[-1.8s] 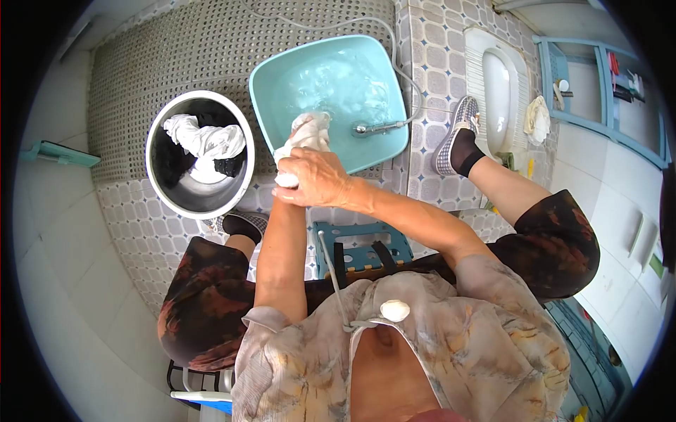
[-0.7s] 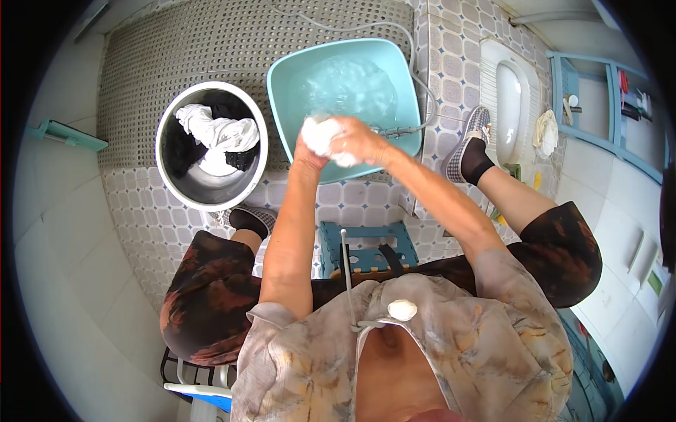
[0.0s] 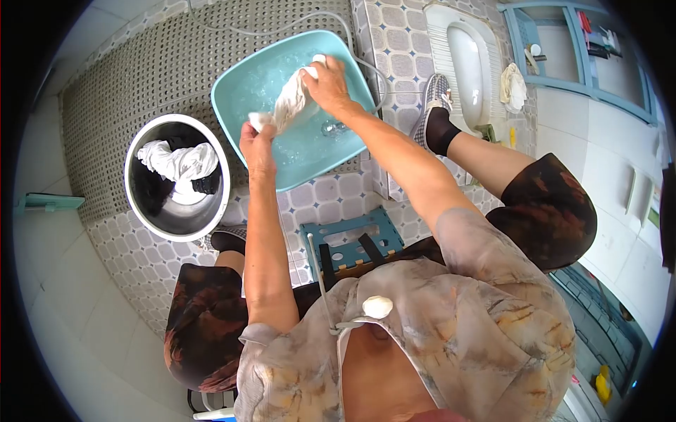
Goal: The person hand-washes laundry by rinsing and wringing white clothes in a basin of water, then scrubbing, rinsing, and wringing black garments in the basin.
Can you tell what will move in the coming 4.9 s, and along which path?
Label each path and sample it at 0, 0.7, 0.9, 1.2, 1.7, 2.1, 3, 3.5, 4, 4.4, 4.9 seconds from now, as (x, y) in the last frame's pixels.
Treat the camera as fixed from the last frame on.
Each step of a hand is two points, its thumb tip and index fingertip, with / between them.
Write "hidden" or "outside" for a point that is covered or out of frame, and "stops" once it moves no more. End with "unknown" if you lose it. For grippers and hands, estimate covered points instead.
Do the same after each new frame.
small white underwear: (290, 99) (296, 110) (297, 116) (298, 120) (316, 97) (291, 104) (278, 100) (301, 94) (279, 103) (290, 103) (313, 143)
left hand: (271, 123)/(265, 116) (294, 138)/(266, 134) (289, 133)/(268, 137) (267, 132)/(269, 133) (252, 135)/(243, 134) (251, 130)/(241, 128) (204, 117)/(212, 120) (237, 122)/(234, 94) (322, 149)/(319, 142) (284, 122)/(304, 132) (287, 125)/(315, 118)
right hand: (302, 74)/(308, 72) (303, 120)/(301, 100) (310, 120)/(302, 105) (332, 98)/(328, 86) (406, 33)/(410, 16) (331, 60)/(325, 48) (333, 44)/(333, 36) (355, 65)/(349, 46) (281, 127)/(304, 82) (318, 114)/(311, 97) (322, 129)/(305, 124)

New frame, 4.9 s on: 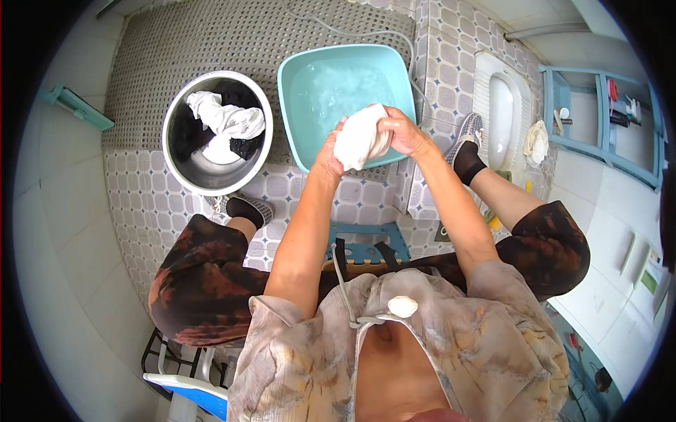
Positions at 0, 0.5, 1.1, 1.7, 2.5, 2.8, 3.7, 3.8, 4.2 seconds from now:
small white underwear: (361, 136) (366, 143) (355, 141) (386, 156) (443, 182) (459, 204) (407, 314) (416, 330) (410, 326)
left hand: (341, 116)/(367, 118) (361, 126)/(377, 113) (398, 138)/(388, 134) (411, 149)/(346, 92) (382, 66)/(360, 47) (417, 106)/(426, 81) (430, 221)/(441, 221) (433, 226)/(445, 226) (420, 240)/(424, 235)
right hand: (377, 123)/(363, 116) (397, 93)/(362, 81) (348, 114)/(346, 110) (379, 102)/(368, 86) (445, 61)/(425, 45) (418, 63)/(388, 59) (386, 124)/(355, 117) (390, 133)/(359, 127) (373, 161)/(370, 175)

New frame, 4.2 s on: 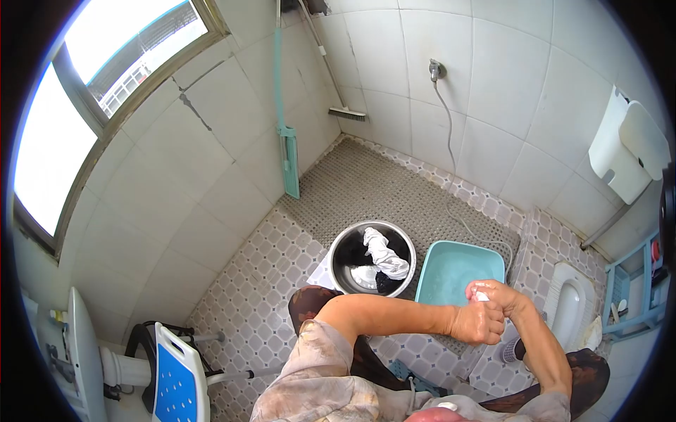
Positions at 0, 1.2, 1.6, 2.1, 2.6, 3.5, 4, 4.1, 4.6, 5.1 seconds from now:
small white underwear: (483, 298) (380, 275) (365, 273) (379, 279) stops
small black lace underwear: (387, 283) (387, 283) (387, 283) (386, 284) (428, 291) (461, 284) (461, 279) (458, 281) (457, 281) (445, 288)
left hand: (483, 342)/(486, 336) (393, 269)/(394, 269) (380, 287)/(372, 275) (388, 281)/(377, 275) (422, 281)/(427, 281) (444, 273)/(444, 267) (440, 289)/(449, 274) (439, 295)/(449, 280) (449, 286)/(436, 278) (439, 282)/(444, 289)
right hand: (473, 290)/(469, 298) (465, 311)/(466, 315) (463, 330)/(463, 334) (448, 337)/(447, 339) (441, 295)/(440, 295) (494, 286)/(488, 280) (458, 297)/(463, 279) (454, 302)/(459, 283) (467, 296)/(474, 280) (433, 290)/(439, 288)

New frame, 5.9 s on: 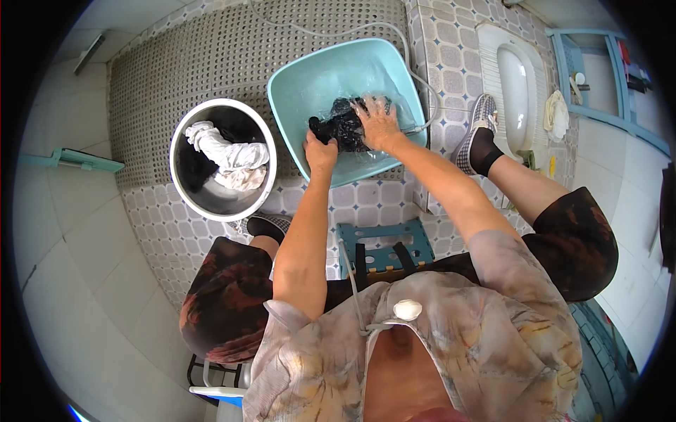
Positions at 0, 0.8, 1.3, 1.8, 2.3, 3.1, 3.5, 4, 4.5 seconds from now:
small black lace underwear: (344, 123) (356, 112) (352, 117) (343, 114) (350, 108) (346, 114) (338, 120) (359, 100) (344, 109)
left hand: (331, 140)/(308, 130) (354, 128)/(338, 115) (363, 171)/(354, 160) (324, 133)/(315, 129) (348, 138)/(327, 126) (332, 141)/(302, 129) (338, 148)/(325, 138) (298, 130)/(282, 126) (322, 129)/(308, 120)
right hand: (364, 137)/(355, 101) (366, 86)/(368, 74) (393, 139)/(386, 124) (364, 104)/(366, 85) (352, 101)/(353, 83) (383, 91)/(377, 82) (356, 125)/(349, 120) (447, 31)/(442, 17) (384, 91)/(378, 87)

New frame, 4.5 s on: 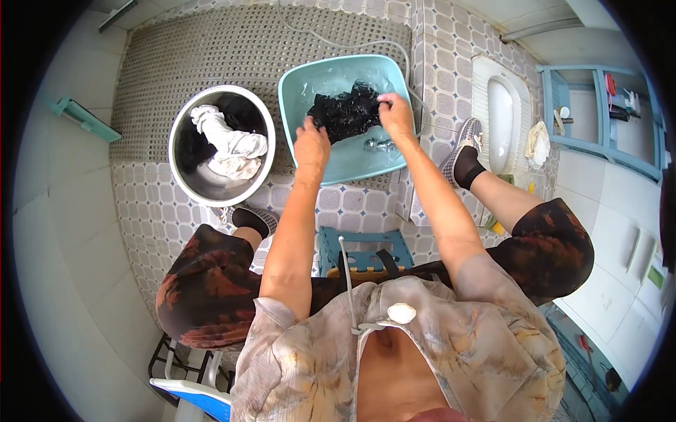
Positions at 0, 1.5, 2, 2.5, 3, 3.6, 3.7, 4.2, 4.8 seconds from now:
small black lace underwear: (345, 113) (340, 111) (349, 125) (366, 137) (399, 132) (387, 127) (380, 128) (400, 131) (397, 129)
left hand: (323, 128)/(311, 119) (315, 115)/(309, 109) (324, 114)/(349, 123) (351, 117)/(369, 125) (390, 131)/(394, 105) (406, 141)/(394, 136) (397, 137)/(381, 133) (424, 138)/(424, 137) (373, 119)/(402, 126)
right hand: (383, 103)/(379, 98) (349, 135)/(350, 101) (367, 144)/(351, 122) (382, 115)/(369, 109) (431, 118)/(400, 94) (371, 110)/(362, 107) (369, 112)/(359, 111) (414, 109)/(388, 96) (389, 122)/(389, 111)

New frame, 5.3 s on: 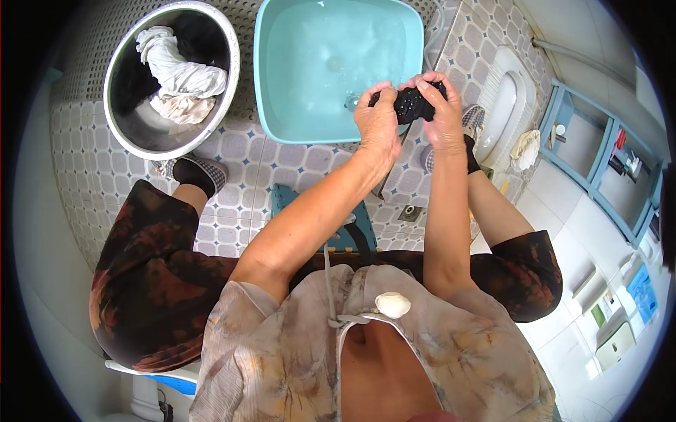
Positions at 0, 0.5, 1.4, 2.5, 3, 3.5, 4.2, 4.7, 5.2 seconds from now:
small black lace underwear: (410, 103) (418, 114) (364, 134) (155, 108) (155, 108) (155, 108) (155, 108) (155, 108) hidden
larger plain black garment: (201, 40) (201, 40) (201, 40) (206, 36) (138, 47) (170, 63) (315, 114) (317, 116) (322, 103)
left hand: (391, 89)/(386, 84) (431, 141)/(441, 145) (372, 180)/(376, 174) (215, 47)/(195, 25) (117, 42)/(120, 36) (48, 106)/(121, 19) (315, 131)/(317, 100) (355, 121)/(313, 73) (352, 80)/(312, 73)
right hand: (422, 84)/(423, 79) (398, 94)/(382, 95) (340, 124)/(335, 130) (298, 138)/(295, 137) (304, 141)/(298, 141) (364, 92)/(312, 78) (388, 139)/(378, 112) (389, 147)/(397, 121) (391, 130)/(400, 116)

